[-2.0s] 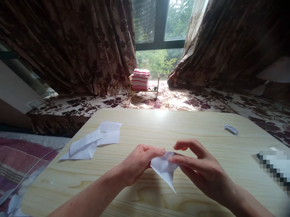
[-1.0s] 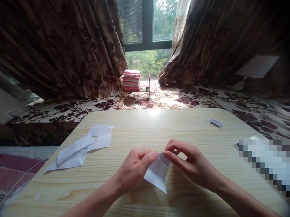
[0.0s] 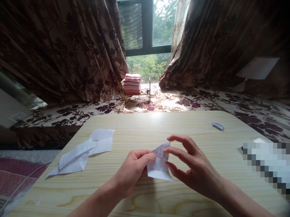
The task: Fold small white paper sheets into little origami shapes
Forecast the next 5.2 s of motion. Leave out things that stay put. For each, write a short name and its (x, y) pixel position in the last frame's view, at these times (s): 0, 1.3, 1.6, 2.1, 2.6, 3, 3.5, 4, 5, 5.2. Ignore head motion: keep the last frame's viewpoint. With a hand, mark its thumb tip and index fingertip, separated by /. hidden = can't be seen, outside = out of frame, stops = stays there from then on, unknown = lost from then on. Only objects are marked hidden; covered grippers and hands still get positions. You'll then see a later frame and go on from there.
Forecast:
left hand: (157, 155)/(163, 163) (162, 164)/(166, 163) (161, 161)/(164, 161) (160, 158)/(162, 161) (161, 162)/(166, 162) (159, 155)/(160, 166) (158, 153)/(164, 163) (155, 151)/(162, 160) (155, 150)/(162, 165) (163, 159)/(169, 162)
right hand: (171, 159)/(164, 152) (173, 159)/(163, 159) (173, 159)/(163, 159) (173, 157)/(162, 158) (173, 158)/(163, 158) (173, 158)/(162, 158) (173, 163)/(162, 161) (175, 152)/(166, 147) (164, 154)/(165, 158) (165, 153)/(165, 159)

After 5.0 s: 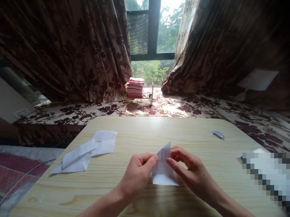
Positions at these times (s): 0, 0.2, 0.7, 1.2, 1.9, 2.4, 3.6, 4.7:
folded white origami paper: (164, 166) (165, 167) (165, 167) (166, 167) (170, 174) (166, 170) (162, 149) (162, 151)
left hand: (159, 154)/(164, 169) (166, 164)/(171, 167) (166, 165)/(171, 169) (163, 155)/(164, 173) (164, 160)/(167, 177) (160, 158)/(159, 174) (160, 148)/(162, 152) (160, 151)/(161, 162)
right hand: (167, 159)/(167, 163) (167, 158)/(167, 164) (168, 158)/(169, 165) (169, 158)/(170, 165) (166, 157)/(166, 163) (180, 142)/(181, 148) (169, 161)/(164, 164) (170, 166)/(163, 166)

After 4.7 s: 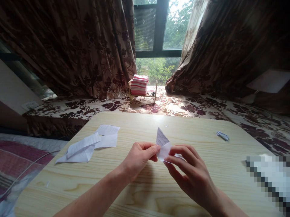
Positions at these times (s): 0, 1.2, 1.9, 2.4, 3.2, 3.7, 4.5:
folded white origami paper: (164, 147) (167, 151) (169, 151) (169, 150) (174, 151) (172, 152) (166, 152)
left hand: (162, 147)/(162, 158) (171, 160)/(167, 173) (176, 159)/(171, 174) (176, 160)/(176, 169) (170, 154)/(170, 169) (176, 166)/(174, 172) (169, 153)/(168, 167)
right hand: (171, 162)/(164, 161) (173, 154)/(172, 157) (175, 151)/(173, 144) (179, 151)/(179, 157) (178, 148)/(176, 156) (176, 149)/(175, 158) (175, 149)/(179, 166)

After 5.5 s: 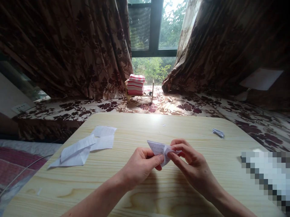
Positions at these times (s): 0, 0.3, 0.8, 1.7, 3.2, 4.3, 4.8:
folded white origami paper: (162, 151) (162, 152) (164, 150) (160, 142) (168, 165) (165, 162) (165, 166)
left hand: (169, 158)/(169, 165) (169, 160)/(170, 167) (169, 159)/(165, 171) (162, 148)/(157, 160) (169, 174)/(168, 182) (158, 158)/(157, 168) (159, 159)/(156, 170)
right hand: (169, 154)/(169, 155) (169, 155)/(169, 159) (169, 154)/(170, 159) (179, 142)/(177, 147) (169, 159)/(170, 168) (165, 158)/(162, 158) (165, 157)/(164, 158)

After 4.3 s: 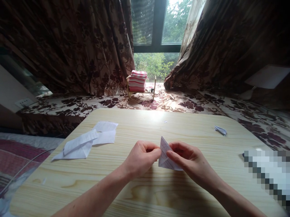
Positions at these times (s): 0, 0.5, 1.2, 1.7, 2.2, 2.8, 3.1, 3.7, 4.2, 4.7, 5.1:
left hand: (159, 152)/(157, 162) (160, 153)/(156, 164) (162, 151)/(162, 161) (166, 155)/(171, 160) (168, 155)/(170, 159) (165, 156)/(172, 157) (163, 155)/(172, 152) (166, 155)/(171, 159) (165, 149)/(165, 156) (167, 147)/(167, 153) (168, 149)/(168, 155)
right hand: (166, 153)/(163, 152) (166, 151)/(165, 152) (169, 156)/(159, 153) (167, 154)/(159, 152) (168, 155)/(160, 152) (169, 157)/(159, 153) (174, 144)/(168, 150) (171, 148)/(170, 155) (168, 150)/(168, 158) (172, 146)/(172, 152) (169, 150)/(167, 151)

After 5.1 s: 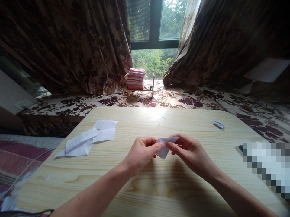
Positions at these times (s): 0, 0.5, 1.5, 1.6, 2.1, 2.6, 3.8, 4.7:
folded white origami paper: (165, 146) (161, 149) (158, 146) (159, 146) (160, 143) (162, 142) (162, 158) (170, 159)
left hand: (166, 144)/(165, 149) (161, 142)/(162, 152) (160, 139)/(162, 148) (162, 139)/(165, 146) (159, 137)/(163, 140) (163, 139)/(164, 143) (166, 143)/(160, 154) (166, 152)/(161, 164)
right hand: (166, 144)/(165, 145) (169, 147)/(163, 143) (170, 150)/(160, 146) (170, 149)/(161, 147) (170, 141)/(166, 148) (164, 145)/(166, 156) (165, 155)/(171, 168) (170, 147)/(173, 156)

